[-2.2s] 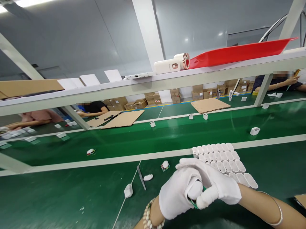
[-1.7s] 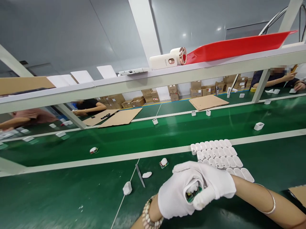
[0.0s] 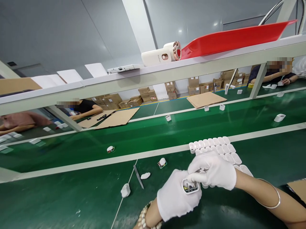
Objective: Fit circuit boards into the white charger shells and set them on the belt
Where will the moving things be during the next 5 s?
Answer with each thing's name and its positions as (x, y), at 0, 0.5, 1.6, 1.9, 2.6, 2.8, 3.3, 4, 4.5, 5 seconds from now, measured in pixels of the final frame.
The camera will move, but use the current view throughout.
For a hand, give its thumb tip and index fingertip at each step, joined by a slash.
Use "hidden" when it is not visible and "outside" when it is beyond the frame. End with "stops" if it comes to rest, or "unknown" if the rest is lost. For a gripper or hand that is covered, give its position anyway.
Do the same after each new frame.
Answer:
white charger shell: (191, 186) (193, 191) (186, 137) (212, 130) stops
white charger shell: (192, 148) (192, 148) (186, 152) (153, 144) (171, 161) (177, 165) (180, 169) (182, 167) (182, 188) (184, 193)
green circuit board with white pad: (162, 163) (162, 163) (162, 163) (162, 163) (192, 157) (192, 165) (190, 169) (184, 166) (184, 186) (189, 193)
left hand: (189, 182)/(191, 179) (196, 177)/(197, 177) (188, 149)/(187, 145) (157, 147)/(157, 150) (171, 163)/(175, 150) (175, 166)/(180, 152) (174, 170)/(179, 154) (180, 169)/(179, 147) (192, 180)/(177, 148) unknown
right hand: (188, 177)/(190, 182) (190, 186)/(192, 179) (190, 129)/(191, 125) unknown

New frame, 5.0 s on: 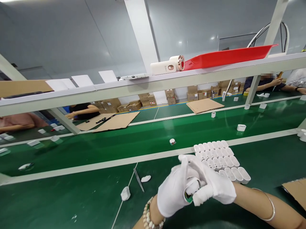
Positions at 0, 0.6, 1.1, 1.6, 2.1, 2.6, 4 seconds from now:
white charger shell: (190, 182) (191, 193) (195, 181) (199, 181) (200, 182) (199, 184) outside
green circuit board with white pad: (192, 190) (191, 194) (190, 183) (192, 183) (193, 183) (195, 185) (187, 194)
right hand: (193, 214)/(178, 166) (193, 199)/(176, 175) (196, 176)/(187, 173) (196, 175)/(190, 180) (191, 172)/(187, 174) (190, 176)/(189, 182) (184, 177)/(181, 176)

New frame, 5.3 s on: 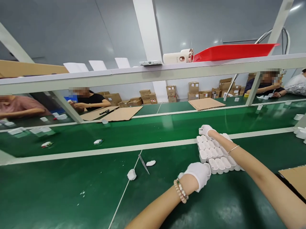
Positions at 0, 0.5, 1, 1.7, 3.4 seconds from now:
white charger shell: (207, 170) (179, 141) (182, 150) (189, 147) (196, 164)
green circuit board with white pad: (181, 176) (181, 178) (183, 178) (204, 146) (206, 161)
left hand: (212, 168)/(209, 162) (180, 148)/(183, 146) (179, 153)/(181, 145) (185, 152)/(191, 137) (197, 167)/(197, 165)

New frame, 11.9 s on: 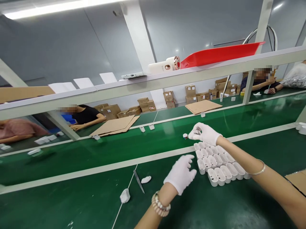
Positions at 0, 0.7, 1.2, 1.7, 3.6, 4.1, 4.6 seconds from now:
white charger shell: (197, 132) (203, 129) stops
white charger shell: (201, 167) (182, 158) (174, 155) (176, 161) (187, 184) stops
green circuit board with white pad: (185, 135) (184, 130) (183, 127) (189, 148) (194, 184) (200, 180) (202, 177)
left hand: (194, 172)/(195, 159) (183, 161)/(184, 166) (175, 161)/(174, 144) (179, 160)/(178, 160) (195, 178)/(180, 145) unknown

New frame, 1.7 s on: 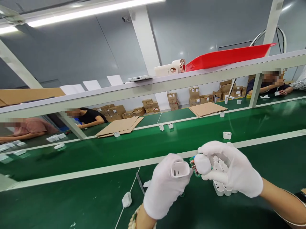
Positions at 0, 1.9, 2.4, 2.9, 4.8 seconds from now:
white charger shell: (180, 169) (192, 197) (193, 196) (194, 195) (200, 192)
green circuit board with white pad: (201, 165) (204, 203) (210, 198) (210, 193) (204, 193)
left hand: (184, 167)/(182, 168) (201, 189)/(185, 152) unknown
right hand: (202, 175)/(202, 159) outside/(196, 208) outside/(180, 166) outside/(181, 183) unknown

